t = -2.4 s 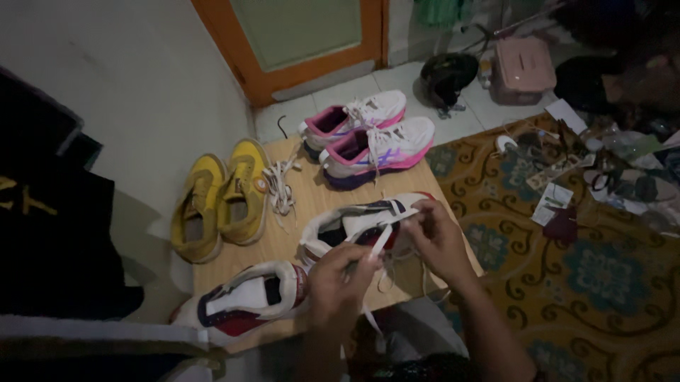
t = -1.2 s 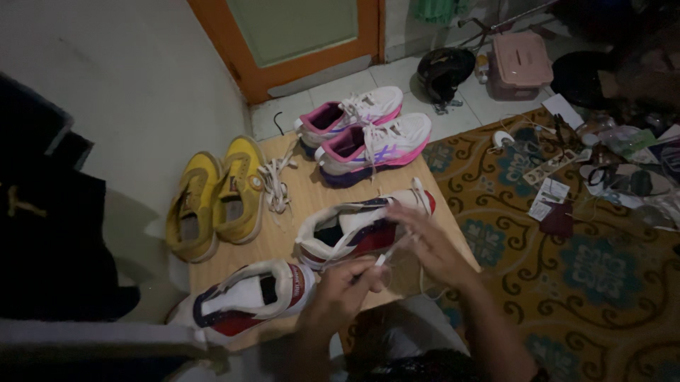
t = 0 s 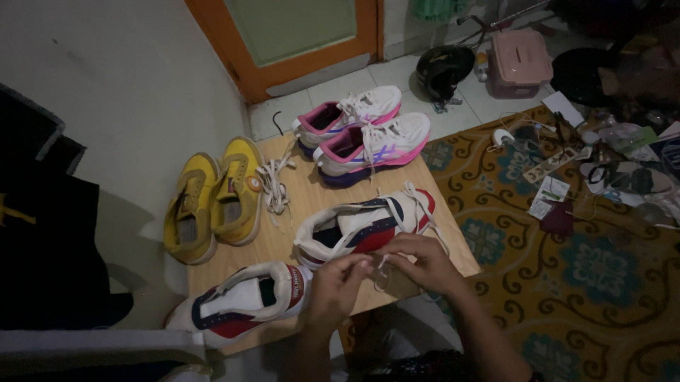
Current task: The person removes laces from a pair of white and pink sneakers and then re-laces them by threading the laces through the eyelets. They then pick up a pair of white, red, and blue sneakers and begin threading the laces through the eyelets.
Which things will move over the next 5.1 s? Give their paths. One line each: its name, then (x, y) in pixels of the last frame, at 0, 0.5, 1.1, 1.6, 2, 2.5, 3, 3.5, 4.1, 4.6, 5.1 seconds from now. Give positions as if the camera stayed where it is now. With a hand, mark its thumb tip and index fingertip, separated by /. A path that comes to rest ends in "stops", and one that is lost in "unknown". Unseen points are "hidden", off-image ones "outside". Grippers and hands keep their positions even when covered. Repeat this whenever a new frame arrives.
white flat shoelace: (382, 263) (381, 262) (389, 257) (400, 245) (395, 246) (395, 247) (397, 251) stops
left hand: (363, 266)/(371, 264) (371, 265)/(379, 269) (385, 253)/(384, 255) (393, 228)/(386, 215) (394, 225)/(388, 218) (394, 228)/(389, 219) (397, 230)/(391, 224) (398, 233)/(391, 227) (387, 224)/(390, 229) (384, 230)/(386, 223) (382, 224)/(386, 217)
right hand: (388, 261)/(380, 253) (386, 263)/(379, 245) (394, 258)/(390, 253) (406, 229)/(407, 219) (405, 228)/(407, 218) (404, 229)/(407, 220) (405, 232)/(407, 225) (405, 233)/(406, 226) (403, 234)/(405, 228) (399, 232)/(401, 225) (398, 229)/(400, 223)

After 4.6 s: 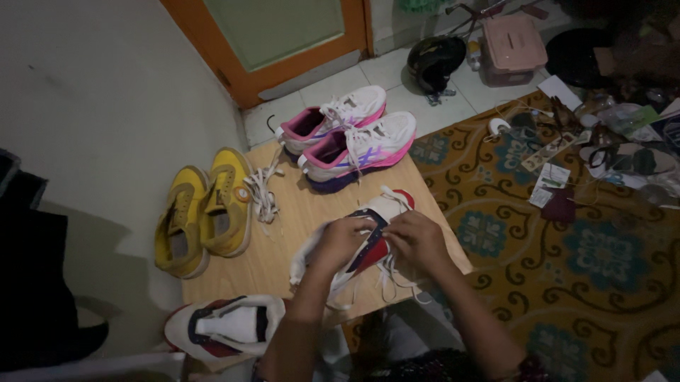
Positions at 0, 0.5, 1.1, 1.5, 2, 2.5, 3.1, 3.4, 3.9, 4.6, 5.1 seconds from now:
white, red and navy sneaker: (356, 242) (355, 239) (355, 237) (355, 237) (354, 237) (352, 236) (347, 232) (348, 236) (345, 245) (352, 250) (353, 266)
white flat shoelace: (387, 262) (387, 259) (386, 259) (385, 258) (384, 260) (383, 261) (371, 258) (380, 206) (376, 206) (390, 216) (381, 217)
left hand: (372, 235)/(375, 227) (370, 229)/(374, 222) (370, 230)/(374, 224) (371, 229)/(374, 222) (371, 230)/(375, 225) (369, 227)/(370, 226) (349, 217)/(349, 218) (357, 225)/(359, 222) (352, 229)/(351, 227) (361, 234)/(350, 227) (351, 244)/(349, 243)
right hand: (387, 236)/(389, 229) (386, 233)/(388, 227) (388, 230)/(390, 225) (385, 230)/(387, 225) (387, 233)/(384, 226) (388, 235)/(383, 216) (378, 239)/(367, 216) (375, 246)/(358, 222) (356, 267)/(356, 234) (363, 254)/(365, 228) (367, 257)/(365, 232)

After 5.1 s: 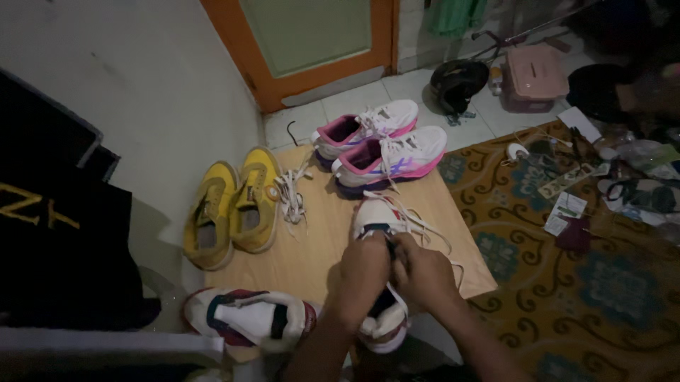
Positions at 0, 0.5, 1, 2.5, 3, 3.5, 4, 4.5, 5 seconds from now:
white, red and navy sneaker: (380, 271) (384, 264) (386, 263) (385, 264) (385, 265) (383, 267) (378, 269) (382, 270) (361, 269)
white flat shoelace: (412, 225) (410, 219) (402, 222) (394, 224) (401, 218) (392, 228) (384, 249) (388, 244) (381, 221)
left hand: (380, 249)/(378, 248) (387, 250)/(384, 243) (377, 240)/(380, 239) (363, 244)/(371, 244) (376, 230)/(373, 228) (387, 249)/(387, 248) (403, 289)/(408, 301) (370, 266)/(352, 242) (333, 274)/(321, 257)
right hand: (397, 262)/(396, 238) (397, 252)/(401, 228) (397, 250)/(404, 226) (399, 249)/(401, 221) (393, 252)/(397, 213) (395, 252)/(401, 213) (395, 257)/(400, 224) (407, 256)/(400, 229) (396, 246)/(396, 215)

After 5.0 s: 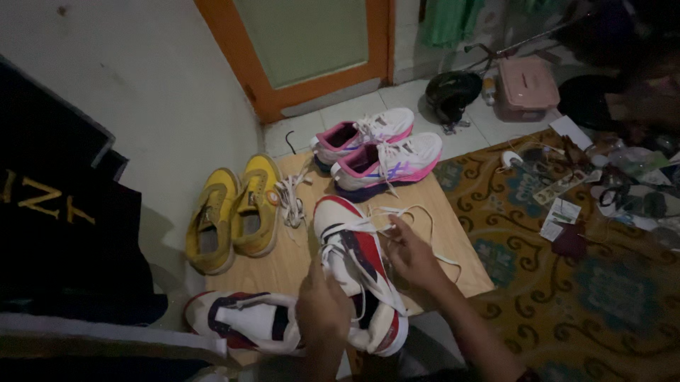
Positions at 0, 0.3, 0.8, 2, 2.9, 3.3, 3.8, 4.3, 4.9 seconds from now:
white, red and navy sneaker: (359, 272) (362, 274) (364, 278) (365, 276) (362, 283) (365, 285) (364, 273) stops
white flat shoelace: (378, 225) (379, 224) (375, 229) (385, 245) (348, 264) (354, 277) (361, 241) (363, 238) (349, 249)
left hand: (331, 277)/(319, 260) (340, 272)/(329, 252) (344, 243)/(343, 228) (362, 266)/(362, 256) (309, 259)/(321, 259) (323, 258)/(334, 260) (340, 257)/(335, 252) (367, 273)/(366, 276) (330, 244)/(326, 239)
right hand: (393, 250)/(393, 219) (405, 241)/(394, 217) (371, 269)/(370, 231) (408, 253)/(394, 222) (365, 281)/(363, 248) (363, 258)/(364, 239) (371, 246)/(371, 237) (368, 245)/(368, 239) (367, 222)/(371, 230)

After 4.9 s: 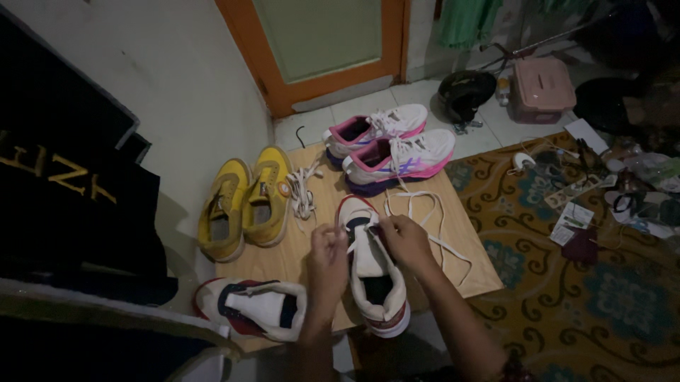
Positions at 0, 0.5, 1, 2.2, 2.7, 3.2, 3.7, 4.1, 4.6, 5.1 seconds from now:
white flat shoelace: (359, 240) (360, 238) (360, 223) (330, 239) (331, 224) (332, 231) (334, 232) (320, 229) (340, 247) (323, 264)
left hand: (340, 234)/(337, 229) (363, 240)/(353, 241) (352, 228)/(363, 226) (306, 219)/(327, 215) (280, 211)/(292, 195) (254, 204)/(270, 195) (251, 207)/(265, 197) (278, 212)/(295, 214) (331, 263)/(343, 265) (282, 291)/(282, 287)
right hand: (378, 214)/(381, 223) (382, 227)/(382, 211) (379, 228)/(361, 227) (351, 271)/(343, 248) (363, 240)/(361, 259) (374, 247)/(371, 268) (388, 256)/(388, 274) (384, 253)/(385, 271) (377, 234)/(376, 223) (373, 232)/(377, 219)

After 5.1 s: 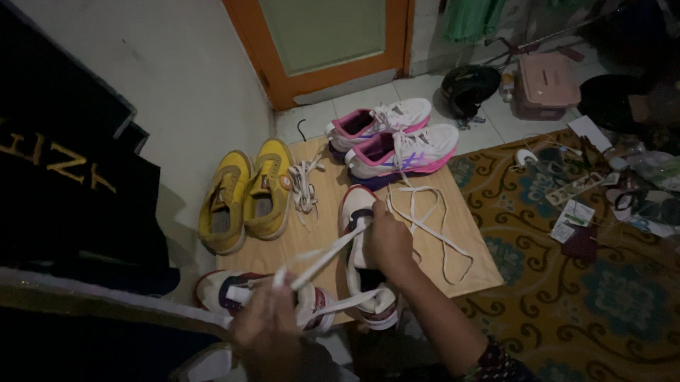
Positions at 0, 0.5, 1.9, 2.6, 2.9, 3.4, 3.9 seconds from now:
white, red and navy sneaker: (368, 256) (368, 258) (370, 257) (372, 258) (373, 259) (373, 258) (363, 269)
white flat shoelace: (324, 258) (339, 245) (370, 270) (369, 276) (340, 273) (349, 281) (340, 263)
left hand: (283, 284)/(283, 281) (321, 258)/(324, 262) (350, 245)/(339, 231) (350, 269)/(344, 278) (310, 287)/(305, 301) (324, 331)/(318, 328) (320, 276)/(329, 290)
right hand: (374, 227)/(379, 214) (357, 256)/(347, 219) (377, 271)/(378, 271) (376, 261)/(381, 251) (380, 251)/(376, 243) (379, 247)/(375, 238) (362, 252)/(360, 222)

